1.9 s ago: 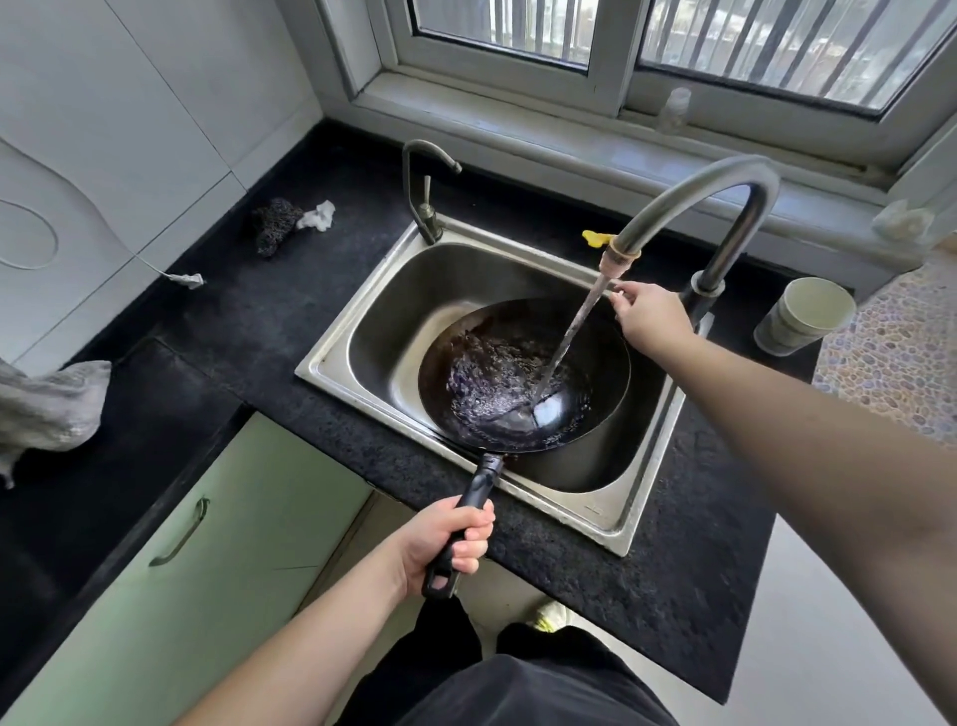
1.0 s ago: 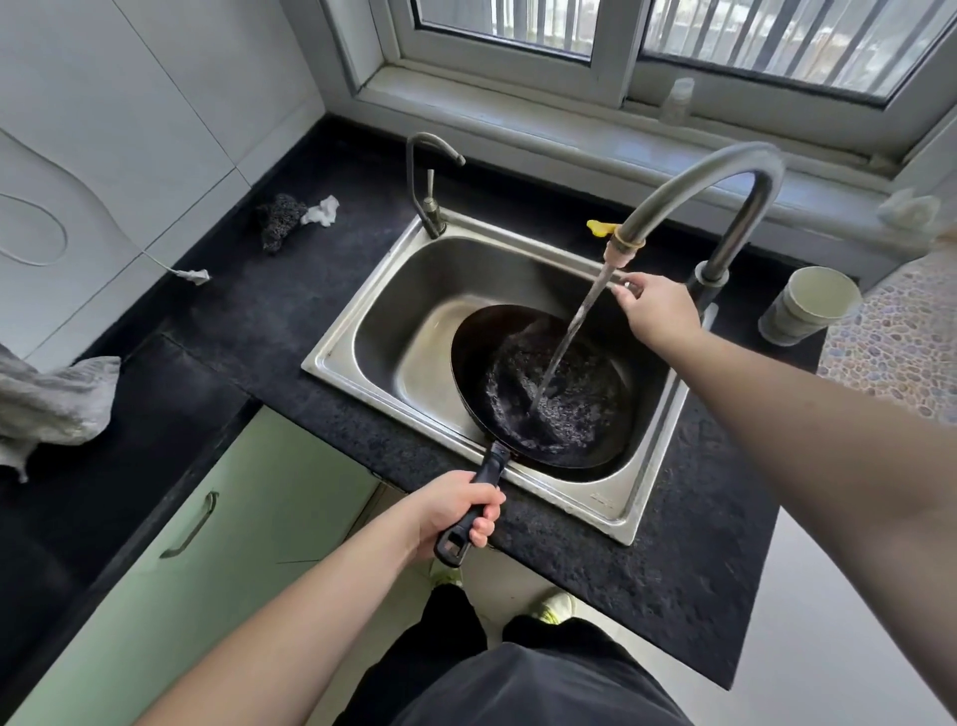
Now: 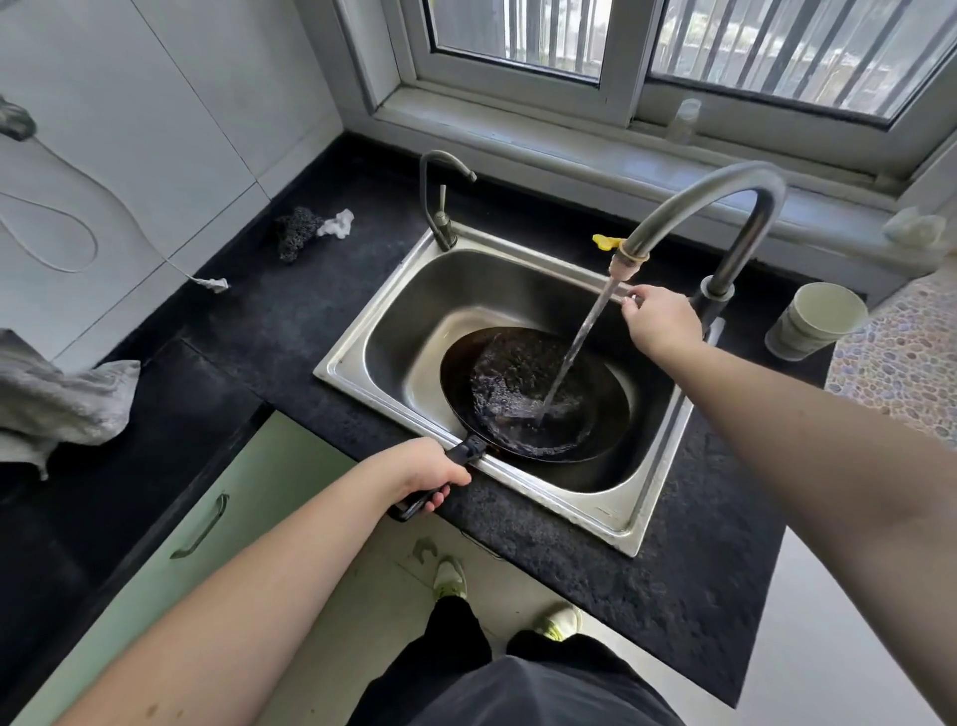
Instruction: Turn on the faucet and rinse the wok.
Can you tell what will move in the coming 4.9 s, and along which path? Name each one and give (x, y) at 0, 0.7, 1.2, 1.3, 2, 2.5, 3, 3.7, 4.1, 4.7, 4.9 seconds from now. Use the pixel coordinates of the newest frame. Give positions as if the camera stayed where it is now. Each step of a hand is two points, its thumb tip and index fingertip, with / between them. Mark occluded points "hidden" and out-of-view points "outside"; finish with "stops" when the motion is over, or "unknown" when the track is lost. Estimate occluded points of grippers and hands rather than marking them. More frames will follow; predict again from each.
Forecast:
black wok with handle: (535, 395) (536, 397) (538, 394) (537, 394) (509, 401) (495, 394) (469, 373) (469, 378) (460, 365) (433, 358) (447, 349)
metal faucet lever: (630, 296) (654, 297) stops
left hand: (469, 477)/(455, 480) (466, 474)/(454, 477) (477, 478)/(472, 488) (480, 478)/(475, 487) (490, 482)/(471, 494) (470, 493)/(452, 497) (411, 515)/(406, 505) (363, 557)/(371, 546) (373, 549)/(367, 544) (390, 483)/(390, 462) (381, 495)/(400, 468)
right hand: (630, 296)/(626, 294) (663, 284)/(650, 289) (643, 350)/(630, 358) (625, 383)/(609, 388) (479, 457)/(467, 484) (449, 444)/(441, 474) (403, 436)/(403, 464) (382, 477)/(385, 487) (395, 474)/(384, 484) (389, 420)/(377, 442) (381, 423)/(386, 443)

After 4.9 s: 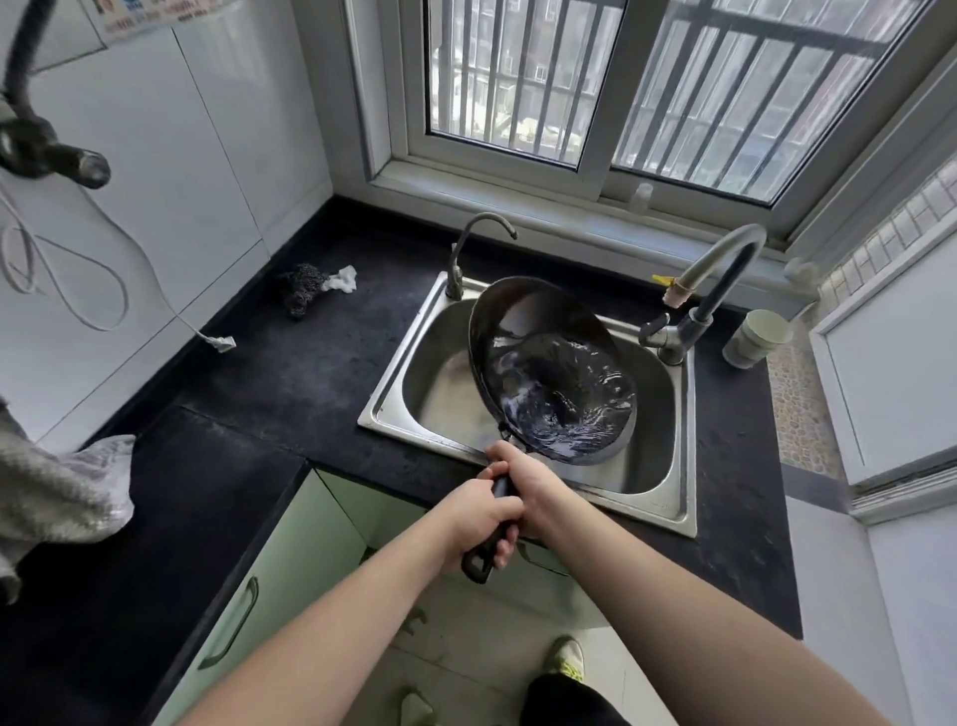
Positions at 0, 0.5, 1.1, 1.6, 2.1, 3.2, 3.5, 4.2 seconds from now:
black wok with handle: (550, 373) (560, 325) (560, 302) (569, 286) (572, 276) (591, 280) (593, 309) (574, 359)
left hand: (510, 514)/(515, 487) (511, 531)/(512, 534) (525, 517)/(522, 526) (540, 506)/(545, 505) (544, 495)/(549, 485) (548, 495)/(555, 496) (553, 520)/(557, 524) (550, 542)/(542, 545)
right hand: (483, 451)/(505, 465) (490, 456)/(504, 460) (503, 446)/(510, 457) (519, 435)/(516, 457) (521, 428)/(519, 450) (533, 419)/(527, 445) (536, 445)/(530, 472) (528, 477)/(521, 496)

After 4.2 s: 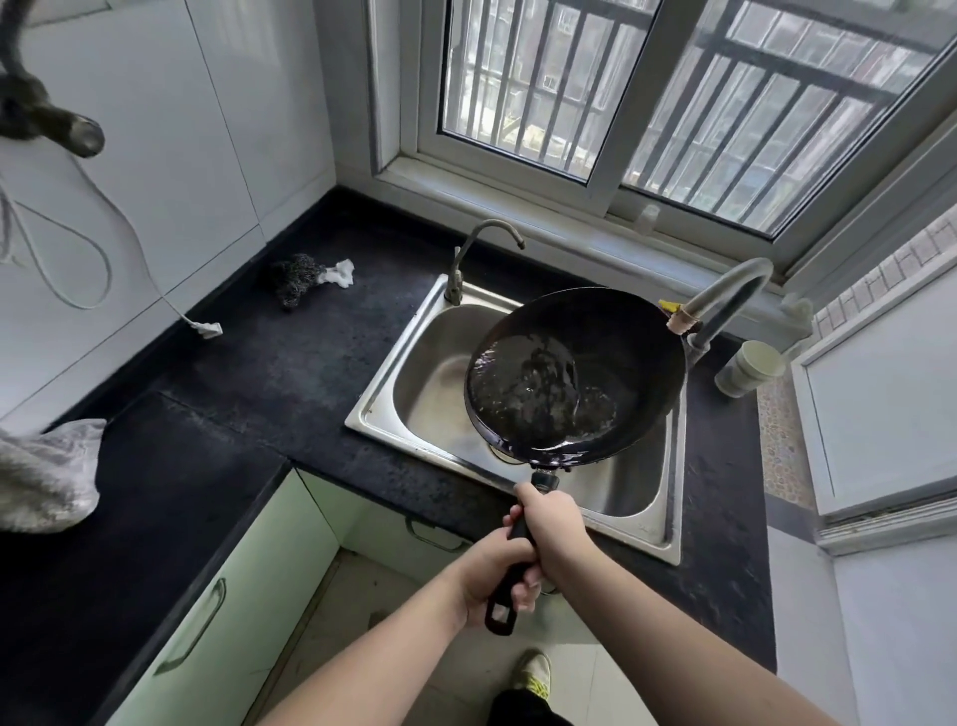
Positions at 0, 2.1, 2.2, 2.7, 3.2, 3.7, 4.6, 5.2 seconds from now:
black wok with handle: (576, 379) (596, 419) (601, 415) (602, 399) (608, 373) (623, 370) (604, 342) (604, 344)
left hand: (538, 566)/(530, 569) (605, 488)/(614, 483) (610, 487)/(619, 483) (590, 523)/(565, 469) (575, 547)/(555, 498) (550, 539)/(532, 533) (547, 535)/(547, 546) (563, 539)/(559, 548)
right hand: (519, 495)/(511, 515) (555, 444)/(563, 468) (552, 439)/(572, 468) (546, 457)/(586, 489) (533, 474)/(577, 491) (522, 470)/(540, 484) (521, 467)/(537, 472) (522, 467)/(541, 468)

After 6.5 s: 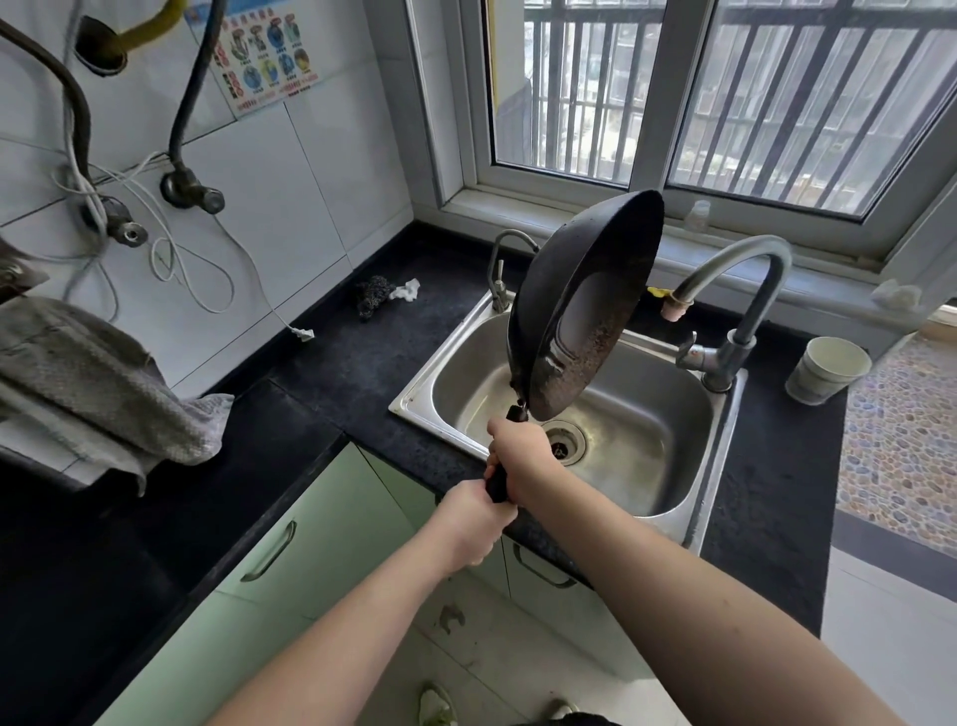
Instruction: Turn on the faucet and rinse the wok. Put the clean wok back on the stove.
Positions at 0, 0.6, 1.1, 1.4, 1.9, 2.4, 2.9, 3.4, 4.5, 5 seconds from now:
black wok with handle: (583, 307) (585, 312) (580, 337) (560, 346) (446, 375) (78, 597) outside hidden hidden hidden
left hand: (506, 501)/(499, 511) (517, 502)/(512, 515) (509, 520)/(498, 518) (489, 539)/(476, 542) (403, 635)/(377, 668) outside outside unknown
right hand: (492, 436)/(495, 441) (500, 437)/(513, 432) (485, 445)/(495, 450) (467, 460)/(483, 460) (362, 544)/(374, 554) outside outside unknown

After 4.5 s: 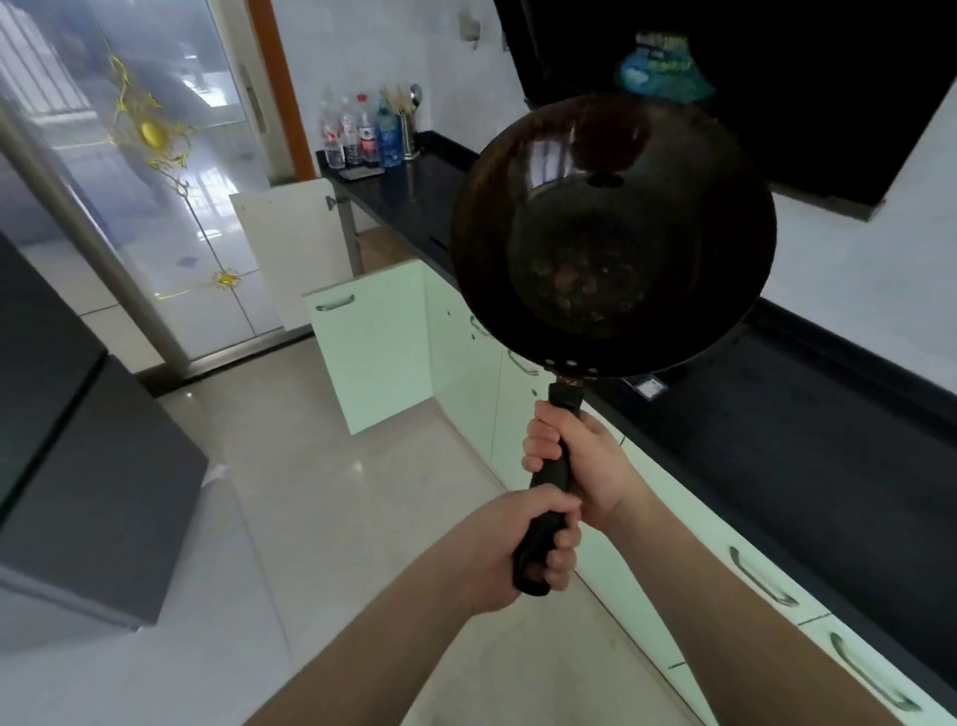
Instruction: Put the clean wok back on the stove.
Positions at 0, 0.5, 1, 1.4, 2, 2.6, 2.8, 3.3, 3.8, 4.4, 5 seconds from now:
black wok with handle: (613, 240) (442, 194) (414, 163) (373, 157) (350, 135) (407, 133) (411, 136) (399, 135) (417, 140) (438, 146) (445, 152)
left hand: (579, 513)/(567, 525) (457, 392)/(442, 406) (416, 304)/(399, 307) (379, 276)/(363, 274) (340, 230)/(324, 225) (387, 202)/(377, 197) (387, 199)/(377, 192) (365, 192)/(355, 186) (382, 184)/(373, 178) (403, 187)/(394, 180) (407, 191)/(399, 183)
right hand: (532, 404)/(552, 426) (415, 322)/(426, 331) (386, 261)/(396, 268) (356, 239)/(363, 241) (335, 203)/(340, 205) (383, 184)/(388, 185) (383, 184)/(389, 186) (371, 178)/(371, 175) (391, 176)/(390, 173) (410, 180)/(410, 178) (414, 184)/(414, 182)

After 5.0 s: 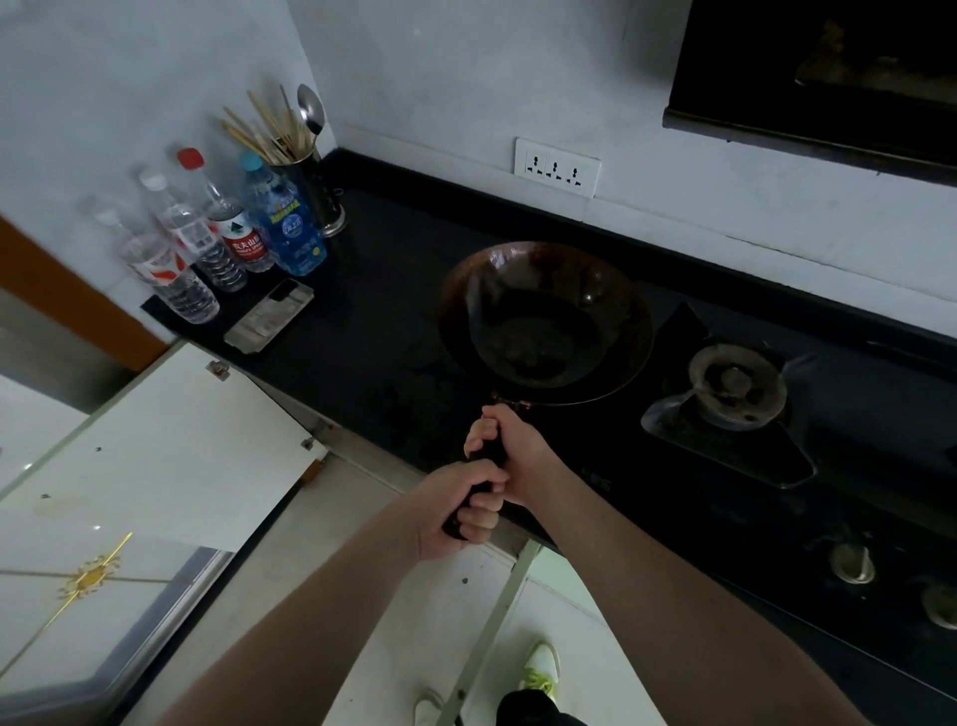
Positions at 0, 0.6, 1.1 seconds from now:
left hand: (508, 481)/(495, 487) (465, 441)/(471, 487) (457, 448)/(466, 470)
right hand: (478, 411)/(495, 426) (463, 415)/(456, 425) (468, 433)/(459, 441)

